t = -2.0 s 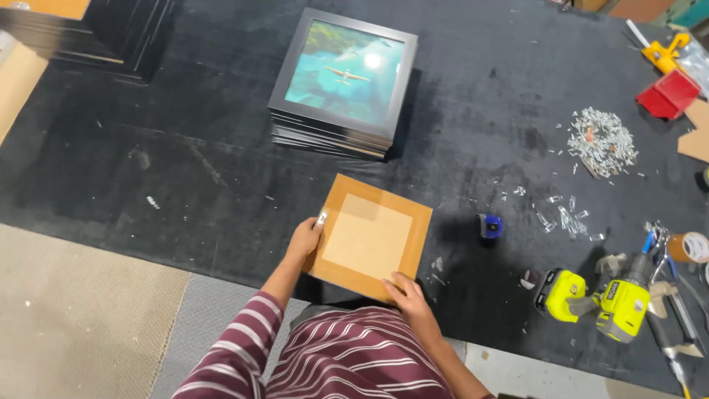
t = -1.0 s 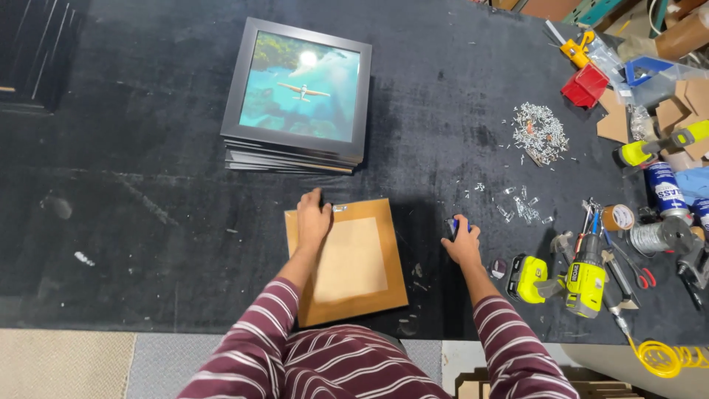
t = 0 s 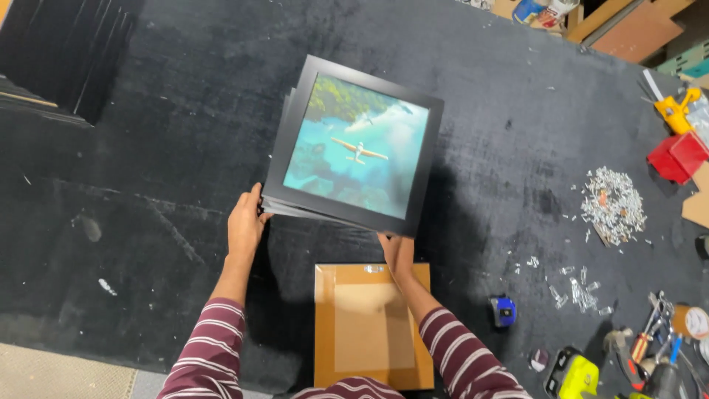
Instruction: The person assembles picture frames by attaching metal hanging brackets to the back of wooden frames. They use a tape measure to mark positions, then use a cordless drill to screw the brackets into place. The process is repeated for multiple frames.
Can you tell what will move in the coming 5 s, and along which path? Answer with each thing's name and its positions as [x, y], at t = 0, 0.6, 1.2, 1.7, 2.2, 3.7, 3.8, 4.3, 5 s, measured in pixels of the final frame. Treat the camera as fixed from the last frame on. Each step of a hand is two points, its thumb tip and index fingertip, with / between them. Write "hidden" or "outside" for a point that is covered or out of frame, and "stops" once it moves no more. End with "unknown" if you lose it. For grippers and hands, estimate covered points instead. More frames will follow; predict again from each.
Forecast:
square picture frame with brown paper backing: [373, 327] [373, 327] [373, 327] [373, 327] [370, 319] outside stops
stack of black frames with airplane picture: [354, 150] [350, 147] [351, 120] [356, 96] [352, 109] stops
blue tape measure: [503, 311] [503, 311] [503, 311] [503, 311] [503, 311] [363, 356] [352, 360] [346, 344] [344, 380]
left hand: [270, 216]/[258, 185] [268, 211]/[263, 192] [274, 184]/[265, 175] [279, 168]/[271, 159] [311, 293]/[311, 265] [370, 388]/[383, 363] outside/[374, 364] [340, 358]/[363, 339] outside
right hand: [380, 231]/[388, 237] [369, 227]/[380, 232] [366, 201]/[379, 206] [364, 173]/[381, 179] [449, 277]/[475, 257] outside/[377, 371] outside/[370, 373] outside/[367, 363] [355, 392]/[350, 380]

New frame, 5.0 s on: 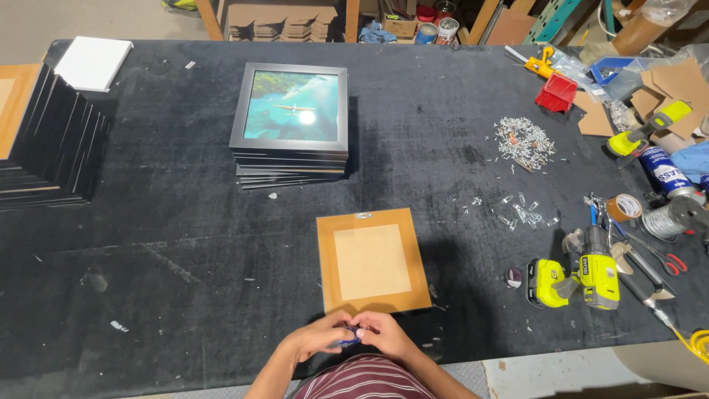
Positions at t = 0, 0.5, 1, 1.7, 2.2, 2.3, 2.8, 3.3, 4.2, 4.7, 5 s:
blue tape measure: [350, 336] [303, 340] [349, 336] [348, 331] [350, 331] [350, 332] [350, 334] [351, 355] [436, 321] [448, 275] [455, 245]
left hand: [354, 334]/[357, 329] [317, 329]/[322, 330] [360, 328]/[362, 327] [359, 328]/[362, 326] [361, 329]/[361, 326] [359, 327]/[361, 325] [356, 329]/[361, 328] [361, 348]/[364, 358] [452, 312]/[452, 323] [466, 269]/[462, 273] [472, 245]/[470, 241]
right hand: [356, 331]/[350, 325] [403, 291]/[405, 285] [396, 304]/[399, 302] [404, 302]/[407, 300] [408, 301]/[411, 299] [408, 301]/[411, 299] [409, 305]/[409, 302] [437, 310]/[437, 308] [489, 251]/[491, 244] [505, 232]/[526, 220] [518, 217]/[534, 205]

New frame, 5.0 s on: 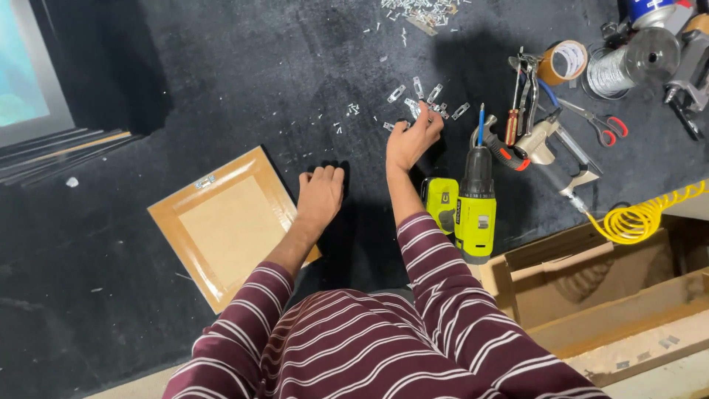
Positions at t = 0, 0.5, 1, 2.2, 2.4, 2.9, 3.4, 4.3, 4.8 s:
small metal hanging bracket: hidden [410, 121] [404, 138] [268, 291] [268, 293] [263, 290] stops
left hand: [339, 188]/[337, 182] [330, 196]/[321, 169] [307, 252]/[298, 231] [261, 308]/[252, 311] [258, 312]/[250, 312] [257, 302]/[251, 302] stops
right hand: [405, 124]/[423, 104] [403, 121]/[411, 108] [397, 141]/[410, 127] [268, 292]/[271, 282] [270, 297]/[272, 289] [264, 299]/[259, 294] [270, 291]/[264, 270] [262, 316]/[261, 303] unknown

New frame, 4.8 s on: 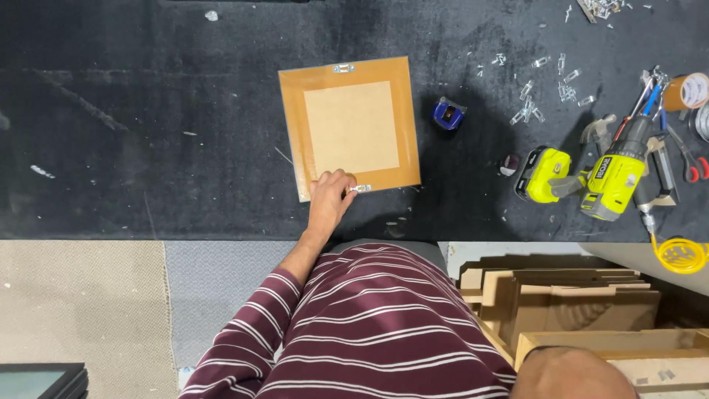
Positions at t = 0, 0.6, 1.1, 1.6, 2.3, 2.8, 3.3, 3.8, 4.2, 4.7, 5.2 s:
lime green cordless drill with blue bit: [606, 182] [606, 182] [606, 182] [606, 182] [606, 182] [606, 182] [606, 182] [606, 182] [606, 182] [596, 187] [477, 221]
small silver screw: hidden hidden hidden hidden hidden hidden [526, 59] [428, 173] [391, 192] [318, 208] [284, 186]
left hand: [356, 194]/[353, 191] [358, 193]/[355, 190] [356, 193]/[352, 191] [356, 199]/[353, 190] [359, 192]/[362, 184] [352, 187]/[354, 184] [360, 165]/[361, 167] [433, 178]/[438, 173] [398, 193]/[401, 186] [321, 208]/[326, 204] [285, 187]/[287, 189]

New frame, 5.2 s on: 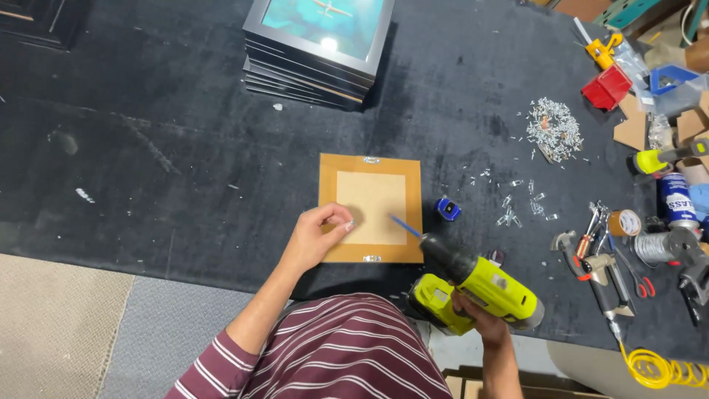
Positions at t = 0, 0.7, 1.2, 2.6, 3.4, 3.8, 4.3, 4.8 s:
lime green cordless drill with blue bit: [487, 288] [479, 284] [477, 289] [429, 264] [428, 262] [425, 261] stops
left hand: [351, 225]/[351, 227] [351, 230]/[354, 223] [356, 234]/[361, 229] [369, 258]/[390, 257] [370, 259]/[391, 256] [382, 257]/[390, 232] [381, 257]/[389, 224] [379, 258]/[388, 220]
right hand: [463, 299]/[456, 288] [445, 302]/[452, 305] [445, 308]/[454, 304] [421, 281]/[434, 268] [419, 281]/[432, 266] [417, 280]/[429, 264] stops

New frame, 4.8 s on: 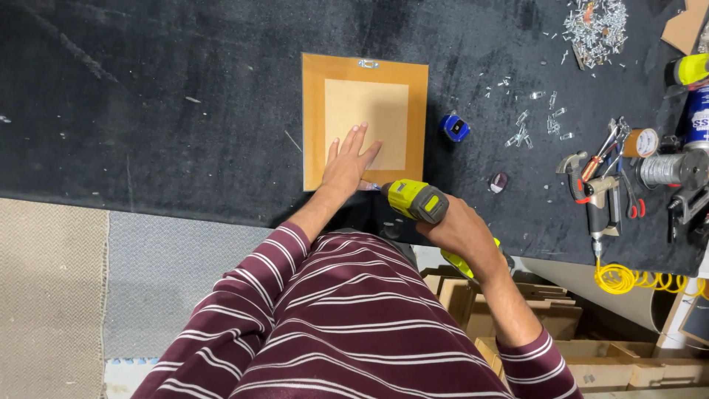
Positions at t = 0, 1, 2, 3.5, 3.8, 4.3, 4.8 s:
lime green cordless drill with blue bit: [419, 203] [417, 204] [420, 204] [560, 208] [558, 226] [548, 232] [531, 217]
left hand: [369, 188]/[380, 143] [369, 189]/[379, 143] [368, 188]/[379, 143] [404, 139]/[411, 123] [480, 104]/[485, 98] [504, 92]/[511, 88] [551, 99]/[556, 97]
right hand: [412, 227]/[423, 205] [411, 222]/[420, 204] [415, 223]/[422, 203] [540, 201]/[537, 207] [533, 219]/[525, 209] [527, 219]/[533, 211] [526, 222]/[529, 220]

